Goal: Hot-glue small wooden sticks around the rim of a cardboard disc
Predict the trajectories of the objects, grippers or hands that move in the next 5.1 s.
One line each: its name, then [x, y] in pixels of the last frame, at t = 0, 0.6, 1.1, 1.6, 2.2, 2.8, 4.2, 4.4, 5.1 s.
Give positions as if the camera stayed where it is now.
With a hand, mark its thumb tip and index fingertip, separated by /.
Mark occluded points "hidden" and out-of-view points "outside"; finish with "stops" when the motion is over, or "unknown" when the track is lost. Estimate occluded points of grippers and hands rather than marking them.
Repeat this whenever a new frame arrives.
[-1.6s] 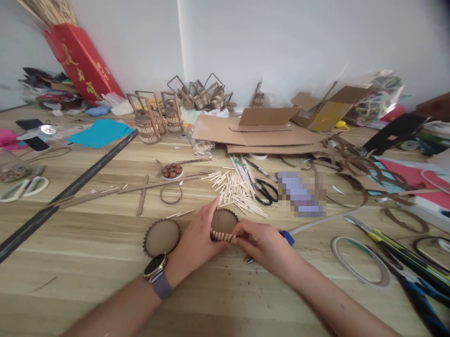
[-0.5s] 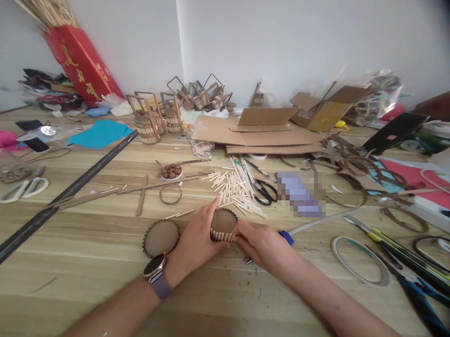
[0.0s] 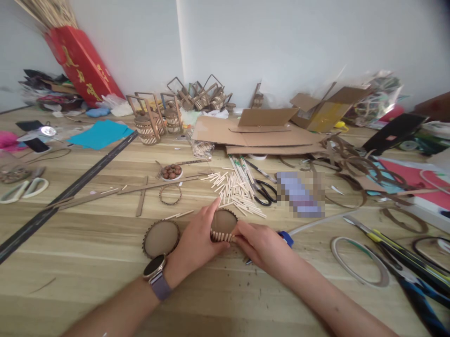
blue hot glue gun: [285, 240] [285, 240] [280, 249] [296, 228] [285, 233] [278, 244] [273, 247] stops
left hand: [225, 243]/[219, 198] [221, 241]/[219, 198] [224, 241]/[219, 196] [222, 239]/[220, 195] [223, 238]/[219, 195] stops
right hand: [238, 236]/[236, 242] [244, 234]/[239, 221] [297, 271]/[294, 265] [301, 250]/[298, 240] [269, 242]/[268, 243] [264, 250]/[258, 245] [259, 254]/[255, 247] [258, 254]/[254, 247] [257, 253]/[256, 251]

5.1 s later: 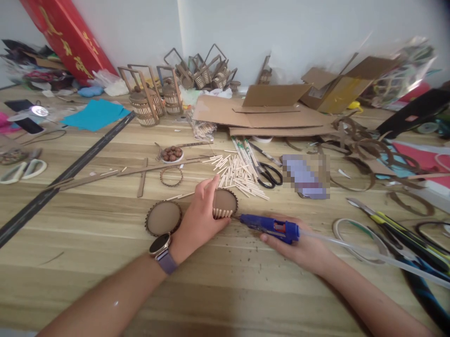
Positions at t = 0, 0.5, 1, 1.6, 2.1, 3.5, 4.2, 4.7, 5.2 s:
blue hot glue gun: [273, 227] [273, 229] [273, 229] [274, 229] [275, 229] [285, 250] [286, 255] stops
small wooden stick: hidden hidden hidden hidden hidden hidden [255, 193] [255, 192] [240, 213]
right hand: [260, 232]/[258, 231] [259, 232]/[259, 235] [258, 232]/[260, 236] [259, 232]/[259, 233] [258, 232]/[258, 233] [283, 244]/[296, 263] [263, 196]/[260, 200] [263, 197]/[251, 194] [245, 209]/[237, 213]

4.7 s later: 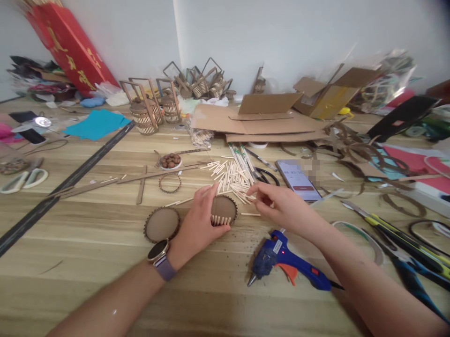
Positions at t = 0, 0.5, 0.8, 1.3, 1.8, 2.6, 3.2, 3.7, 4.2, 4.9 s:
small wooden stick: [250, 197] [236, 217] [234, 221] [232, 220] stops
right hand: [258, 202]/[247, 198] [241, 213]/[233, 218] [236, 218]/[227, 219] [235, 218]/[228, 222] [240, 219]/[238, 226] [238, 219]/[236, 223] [287, 264]/[293, 256] [272, 227]/[273, 230] [236, 217]/[237, 224] [233, 218]/[236, 224]

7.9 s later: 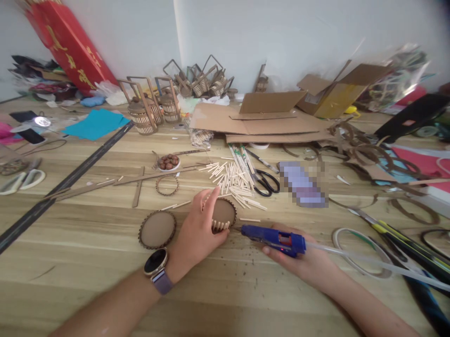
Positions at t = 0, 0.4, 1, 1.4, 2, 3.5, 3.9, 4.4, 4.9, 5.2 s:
blue hot glue gun: [278, 240] [273, 240] [271, 241] [271, 239] [272, 240] [271, 240] [286, 234] [281, 271] stops
right hand: [262, 245]/[263, 242] [259, 246]/[262, 246] [258, 245]/[264, 247] [258, 245]/[262, 245] [257, 244]/[262, 246] [257, 244]/[262, 247] [273, 245]/[270, 248] [283, 240]/[291, 249] [257, 220]/[247, 220] [250, 226]/[248, 229]

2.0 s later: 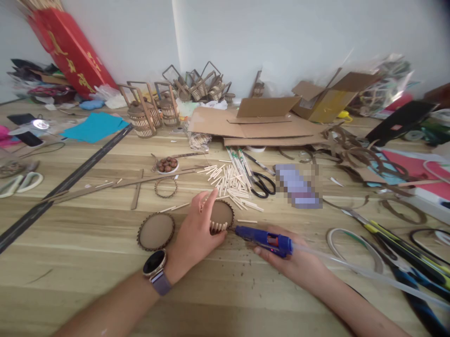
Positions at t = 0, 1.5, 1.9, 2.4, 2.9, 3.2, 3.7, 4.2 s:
blue hot glue gun: [268, 241] [268, 240] [281, 234] [277, 270] stops
small wooden stick: [247, 221] [247, 221] [247, 221] [247, 221] [246, 223] [244, 228] [232, 230] [230, 228]
right hand: [254, 244]/[259, 247] [254, 245]/[258, 247] [268, 244]/[266, 248] [279, 240]/[287, 249] [253, 221]/[244, 221] [247, 227]/[245, 230] [236, 229]/[232, 231] [235, 228]/[232, 232]

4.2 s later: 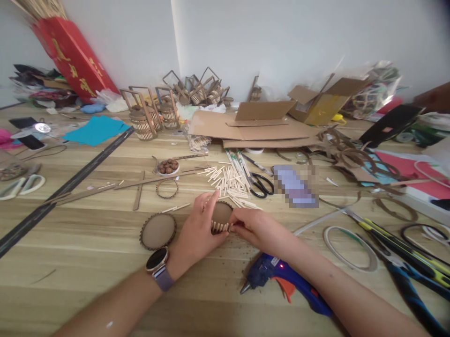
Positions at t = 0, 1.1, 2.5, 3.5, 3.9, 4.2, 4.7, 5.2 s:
blue hot glue gun: [276, 268] [276, 268] [281, 252] [274, 229] [272, 234] [269, 235] stops
right hand: [235, 227]/[232, 231] [235, 226]/[233, 232] [300, 273]/[295, 265] [261, 237]/[255, 233] [261, 239]/[256, 235] [259, 239]/[254, 236] stops

